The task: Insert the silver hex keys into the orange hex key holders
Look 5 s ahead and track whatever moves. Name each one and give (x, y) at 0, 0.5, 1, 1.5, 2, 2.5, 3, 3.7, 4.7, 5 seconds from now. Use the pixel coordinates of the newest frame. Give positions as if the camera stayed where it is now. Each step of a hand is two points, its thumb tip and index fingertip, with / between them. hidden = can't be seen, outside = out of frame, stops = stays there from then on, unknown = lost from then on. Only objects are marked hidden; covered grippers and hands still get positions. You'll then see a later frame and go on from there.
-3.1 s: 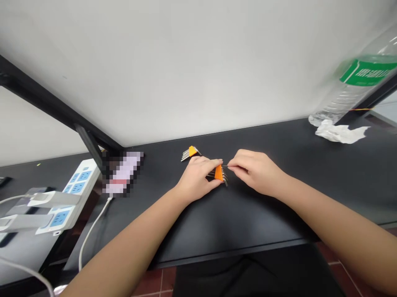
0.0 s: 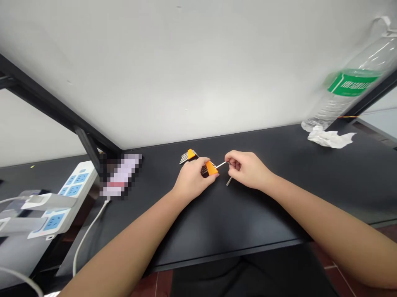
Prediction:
large silver hex key: (221, 165) (233, 168) (228, 177) (233, 172) stops
medium silver hex key: hidden hidden hidden (224, 165) (229, 175) (233, 169) hidden hidden hidden hidden
medium-small silver hex key: hidden hidden hidden hidden hidden hidden (222, 166) (235, 167) (238, 165) (238, 167)
right hand: (234, 170)/(228, 167) (237, 167)/(236, 164) (234, 176)/(232, 172) (238, 167)/(232, 164) (239, 177)/(235, 178) (236, 171)/(233, 170) (225, 171)/(225, 172) (240, 170)/(239, 170) (249, 166)/(246, 172) (250, 168)/(247, 175)

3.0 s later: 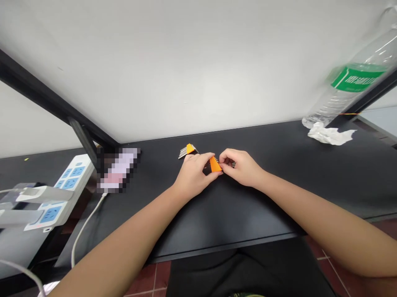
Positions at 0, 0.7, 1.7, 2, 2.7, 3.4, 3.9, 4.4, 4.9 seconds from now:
orange hex key holder: (215, 165) (205, 161) (207, 161) (207, 162) (213, 166) (208, 164) (209, 162) (218, 170) (211, 164)
medium-small silver hex key: (220, 163) (233, 164) (236, 161) (237, 163) hidden hidden hidden hidden hidden
thin silver hex key: hidden hidden hidden hidden hidden hidden hidden (221, 164) (234, 157)
left hand: (219, 172)/(216, 159) (211, 167)/(206, 154) (212, 168)/(207, 155) (212, 168)/(207, 156) (218, 174)/(215, 159) (213, 169)/(209, 157) (213, 170)/(209, 156) (223, 176)/(220, 162) (214, 171)/(213, 157)
right hand: (223, 167)/(223, 168) (238, 167)/(238, 167) (248, 163)/(244, 169) (248, 165)/(245, 172) (230, 166)/(227, 165) (245, 160)/(239, 159) (241, 168)/(241, 170) (224, 166)/(222, 167) (245, 159)/(240, 157)

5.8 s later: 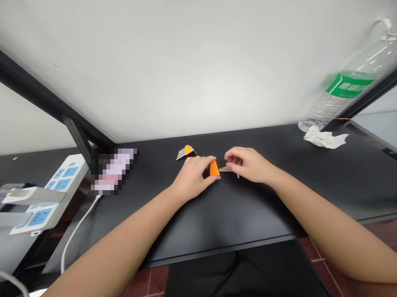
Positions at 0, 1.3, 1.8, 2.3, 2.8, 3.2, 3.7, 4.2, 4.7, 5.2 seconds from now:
orange hex key holder: (214, 169) (207, 164) (208, 164) (207, 164) (209, 164) (209, 164) (207, 164) (208, 163) (206, 164) (213, 167)
largest silver hex key: (228, 172) (228, 172) (228, 172) (228, 172) (228, 172) (228, 172) (228, 172) (227, 167) (221, 165) (222, 171)
left hand: (218, 176)/(217, 159) (211, 170)/(210, 154) (212, 170)/(211, 155) (211, 170)/(210, 154) (211, 171)/(212, 155) (212, 171)/(211, 155) (211, 170)/(210, 155) (210, 171)/(210, 156) (210, 169)/(209, 155) (216, 176)/(214, 162)
right hand: (233, 163)/(228, 162) (246, 163)/(240, 167) (245, 164)/(244, 169) (246, 164)/(246, 167) (247, 165)/(247, 168) (244, 166)/(244, 169) (238, 171)/(239, 169) (237, 170)/(239, 175) (233, 167)/(228, 170) (225, 172)/(220, 174)

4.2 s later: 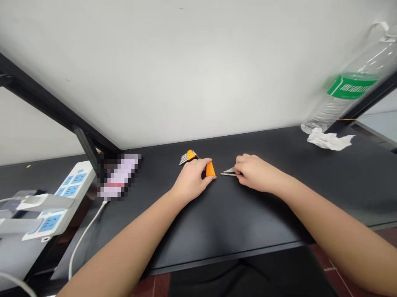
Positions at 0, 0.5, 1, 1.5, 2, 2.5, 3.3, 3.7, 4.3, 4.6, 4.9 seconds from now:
orange hex key holder: (210, 169) (208, 171) (215, 174) (211, 174) (211, 170) (214, 178) (210, 172) (212, 172) (213, 175) stops
largest silver hex key: (230, 174) (222, 173) (223, 179) (217, 179) (218, 176) (207, 187) (216, 178) (218, 178) (219, 181) stops
large silver hex key: (230, 172) (230, 174) (231, 176) (231, 178) (222, 171) (219, 182) (216, 174) (218, 174) (219, 178) stops
medium silver hex key: hidden hidden hidden hidden hidden hidden (231, 171) (235, 175) (222, 172) (221, 173) (220, 175)
left hand: (213, 177)/(213, 162) (213, 176)/(211, 161) (219, 182)/(217, 169) (213, 179)/(214, 164) (214, 179)/(213, 164) (219, 184)/(218, 175) (213, 178)/(214, 166) (215, 178)/(215, 165) (218, 181)/(217, 167) (217, 180)/(215, 166) (219, 182)/(218, 168)
right hand: (240, 175)/(242, 180) (235, 173)/(230, 176) (228, 178)/(223, 181) (242, 176)/(243, 179) (234, 170)/(232, 175) (224, 182)/(220, 185) (243, 172)/(241, 175) (246, 173)/(246, 177) (234, 170)/(228, 175) (235, 170)/(228, 174) (231, 176)/(224, 180)

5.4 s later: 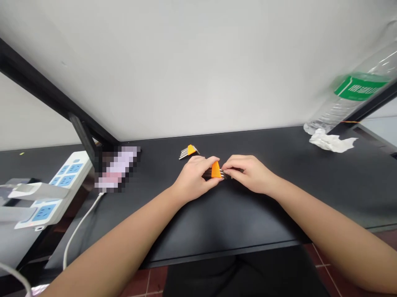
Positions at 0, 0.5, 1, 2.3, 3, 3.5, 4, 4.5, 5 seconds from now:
medium-small silver hex key: hidden (236, 164) (222, 168) (221, 172) hidden hidden hidden hidden hidden
small silver hex key: hidden hidden hidden hidden (235, 163) (237, 164) (234, 161) (223, 166) (222, 170)
left hand: (220, 178)/(220, 162) (211, 175)/(216, 161) (215, 177)/(217, 163) (220, 181)/(221, 168) (218, 178)/(218, 164) (218, 179)/(219, 164) (218, 179)/(219, 163) (218, 178)/(218, 163) (221, 182)/(221, 168)
right hand: (228, 169)/(223, 174) (245, 165)/(244, 169) (234, 170)/(233, 173) (227, 175)/(220, 179) (245, 164)/(242, 167) (247, 164)/(246, 169) (245, 164)/(245, 168) (233, 166)/(230, 170) (227, 171)/(221, 177)

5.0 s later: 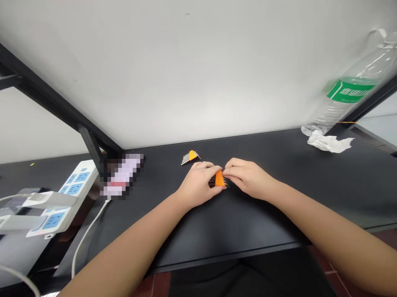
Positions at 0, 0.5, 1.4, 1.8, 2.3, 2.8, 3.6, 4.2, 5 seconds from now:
thin silver hex key: (237, 169) (237, 169) (224, 169) (224, 171) (224, 173) (228, 177) hidden hidden hidden
smallest silver hex key: hidden (237, 166) hidden hidden hidden hidden (240, 165) (226, 172) (227, 169)
right hand: (229, 175)/(224, 181) (245, 170)/(245, 172) (235, 170)/(230, 174) (235, 171)/(229, 175) (233, 175)/(226, 179) (231, 195)/(235, 174) (248, 166)/(246, 166) (238, 172)/(237, 176) (236, 170)/(234, 175)

